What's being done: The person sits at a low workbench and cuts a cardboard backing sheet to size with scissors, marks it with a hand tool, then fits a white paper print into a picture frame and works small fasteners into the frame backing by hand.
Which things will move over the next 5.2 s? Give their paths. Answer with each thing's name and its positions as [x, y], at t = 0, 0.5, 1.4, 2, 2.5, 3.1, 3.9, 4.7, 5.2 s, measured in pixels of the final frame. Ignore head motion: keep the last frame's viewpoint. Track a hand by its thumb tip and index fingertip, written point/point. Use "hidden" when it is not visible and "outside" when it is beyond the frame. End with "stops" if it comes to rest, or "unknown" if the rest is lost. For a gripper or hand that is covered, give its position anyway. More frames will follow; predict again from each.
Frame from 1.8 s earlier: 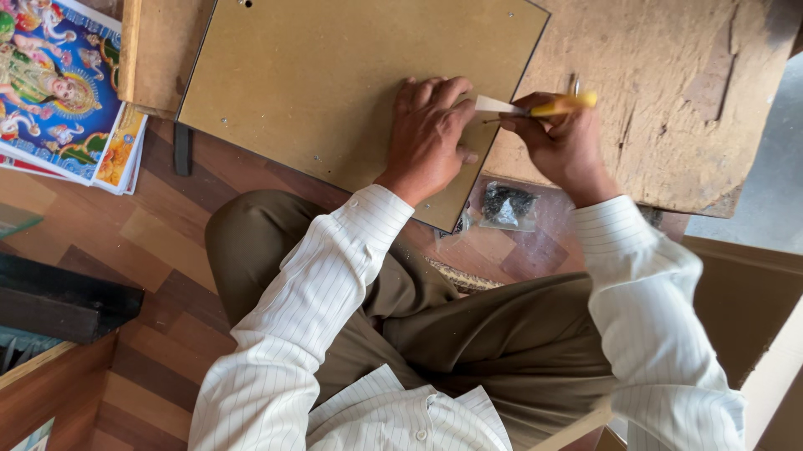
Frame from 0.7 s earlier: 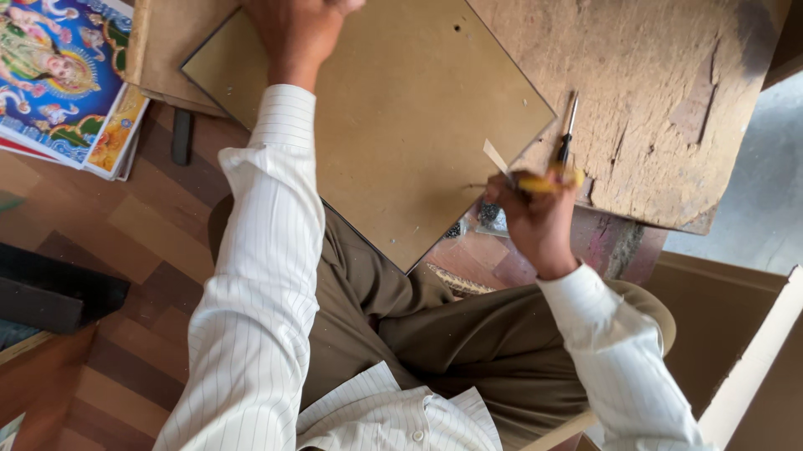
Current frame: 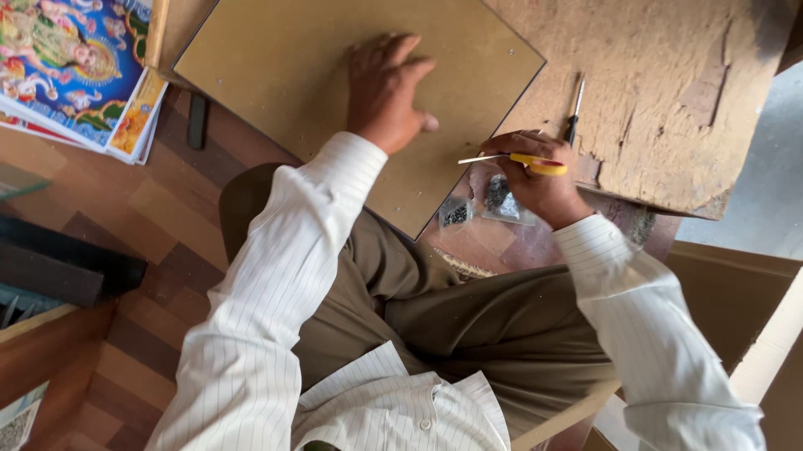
yellow-handled scissors: [517, 158] [504, 135] [466, 154] [468, 144] [473, 142] [462, 146] [463, 147] [643, 155] [568, 129]
left hand: [432, 117]/[426, 54] [445, 134]/[440, 61] [449, 130]/[441, 60] [450, 127]/[442, 56] [462, 133]/[442, 47] [461, 135]/[441, 49] [462, 135]/[441, 48] [470, 136]/[438, 47] [456, 139]/[439, 49]
right hand: [494, 154]/[491, 148] [493, 141]/[487, 139] [487, 142]/[485, 137] [485, 134]/[485, 132] [486, 135]/[485, 131] [484, 137]/[484, 132] [482, 138]/[483, 135] [638, 132]/[646, 123] [606, 129]/[611, 115]

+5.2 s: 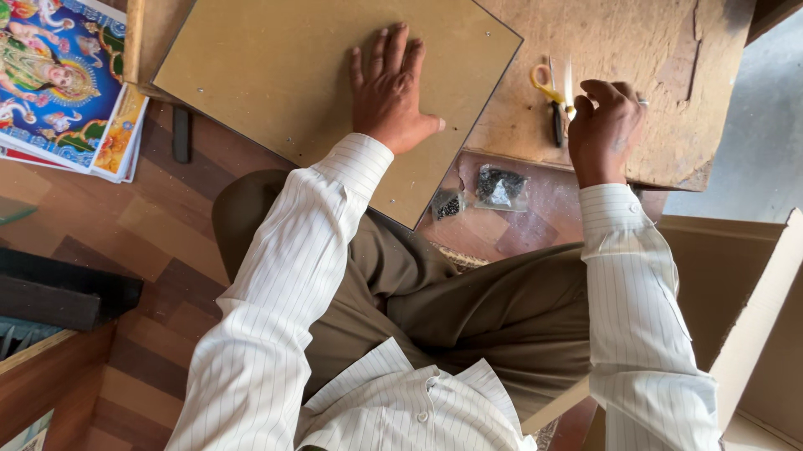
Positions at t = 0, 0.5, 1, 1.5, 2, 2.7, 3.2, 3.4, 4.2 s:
small metal screw: [528, 106] [508, 111] [486, 116] [463, 121] [464, 126] [464, 128] [461, 123] stops
left hand: [441, 126]/[416, 38] [443, 124]/[419, 39] [442, 124]/[418, 39] [445, 120]/[420, 40] [445, 121]/[421, 40] [445, 119]/[422, 39] [444, 117]/[421, 39] [441, 113]/[422, 41] [441, 116]/[438, 62]
right hand: [586, 104]/[590, 90] [541, 108]/[539, 106] [539, 107]/[534, 105] [470, 136]/[468, 123] [470, 135]/[468, 122] [470, 131]/[470, 122] [469, 128]/[468, 118] [468, 126]/[466, 117] [555, 117]/[565, 115]

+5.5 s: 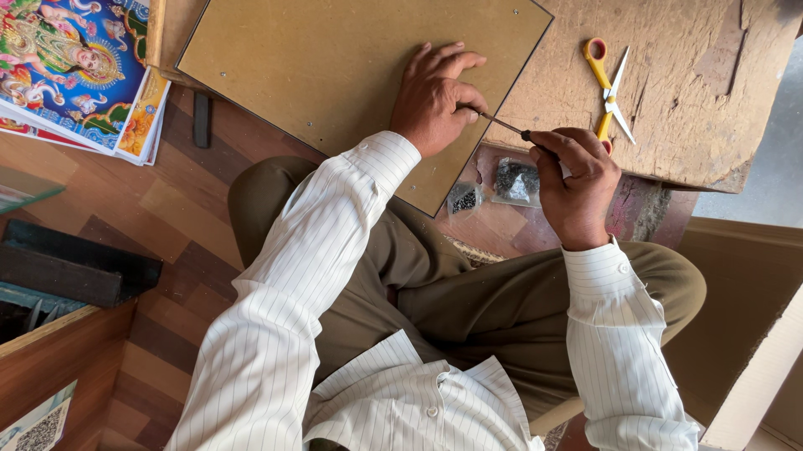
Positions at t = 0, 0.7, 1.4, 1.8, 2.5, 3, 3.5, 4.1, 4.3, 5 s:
black-handled screwdriver: [524, 134] [521, 131] [516, 134] [506, 121] [538, 138] [540, 138] [529, 120] [526, 119] [527, 118] [529, 112]
left hand: [475, 118]/[479, 117] [475, 116]/[478, 117] [477, 114]/[480, 116] [476, 112]/[480, 115] [474, 103]/[475, 109] [474, 101]/[473, 108] [461, 96]/[467, 98] [467, 110]/[474, 105] [467, 108]/[476, 105] [500, 119]/[499, 108]
right hand: [538, 149]/[535, 134] [535, 145]/[534, 130] [523, 141]/[534, 132] [517, 128]/[524, 134] [549, 149]/[549, 132] [548, 141]/[574, 115] [537, 119]/[559, 87] [530, 113]/[558, 96] [530, 111]/[557, 95] [538, 100]/[562, 82]

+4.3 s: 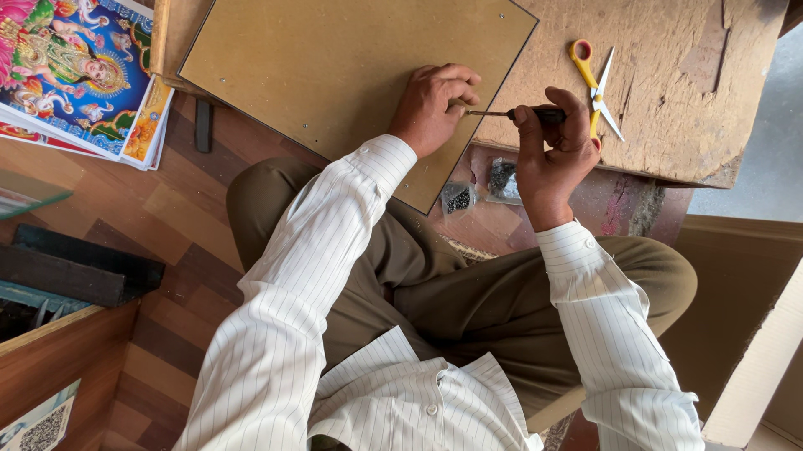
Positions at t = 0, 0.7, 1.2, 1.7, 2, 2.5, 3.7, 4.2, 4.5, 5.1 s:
black-handled screwdriver: [517, 114] [518, 107] [515, 102] [515, 107] [515, 114] [503, 123] [504, 110] [497, 108] [509, 110] [504, 110]
small metal screw: [467, 113] hidden hidden hidden hidden [474, 110] [486, 112] hidden hidden hidden
left hand: [461, 109]/[470, 105] [493, 118]/[493, 108] [498, 111]/[498, 101] [497, 111]/[496, 103] [498, 110]/[495, 105] [480, 80]/[496, 67] [483, 69]/[489, 61] [501, 118]/[495, 113] [501, 113]/[504, 94] [498, 88]/[502, 83]
right hand: [522, 109]/[547, 93] [528, 97]/[551, 79] [519, 84]/[529, 89] [524, 101]/[538, 83] [517, 107]/[539, 114] [506, 130]/[534, 131] [520, 104]/[520, 112] [513, 122]/[508, 106] [518, 108]/[518, 115] [520, 113]/[523, 107]

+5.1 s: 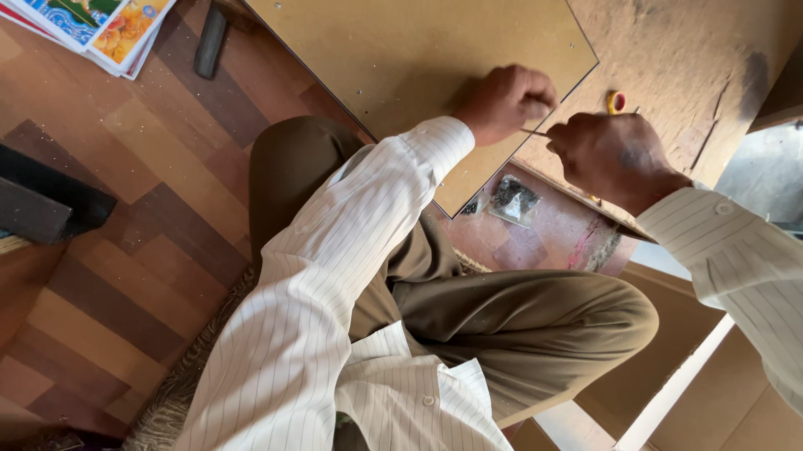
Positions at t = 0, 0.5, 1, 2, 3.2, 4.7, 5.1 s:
black-handled screwdriver: [541, 134] [542, 128] [551, 125] [565, 117] [562, 124] stops
left hand: [543, 112]/[547, 108] [535, 129]/[533, 127] [537, 132]/[535, 124] [536, 123]/[531, 117] [526, 125]/[527, 117] [525, 121]/[526, 114] [523, 122]/[519, 111]
right hand: [556, 143]/[558, 137] [561, 143]/[562, 135] [549, 126]/[556, 129] [569, 116]/[573, 106] [574, 115]/[578, 103] [558, 108]/[570, 112] [564, 112]/[567, 101]

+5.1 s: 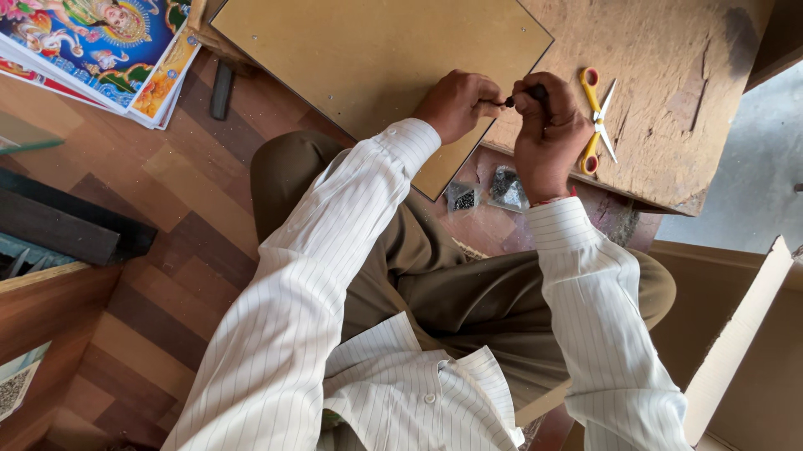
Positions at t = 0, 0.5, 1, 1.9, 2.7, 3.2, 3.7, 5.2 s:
picture frame with brown backing board: [381, 56] [381, 56] [381, 56] [503, 11] [583, 217] outside outside [713, 330]
black-handled screwdriver: [516, 100] [586, 91] [542, 120] hidden hidden hidden [530, 135] [530, 135]
left hand: [500, 113]/[495, 104] [466, 105]/[489, 95] [454, 120]/[460, 118] outside [395, 120]/[426, 122] [676, 221]/[698, 204] [540, 190]/[547, 187] [441, 170]/[446, 170]
right hand: [526, 92]/[525, 80] [591, 86]/[599, 85] [527, 147]/[525, 130] [598, 133]/[580, 127] [702, 224]/[650, 182] outside outside [711, 337]/[695, 338]

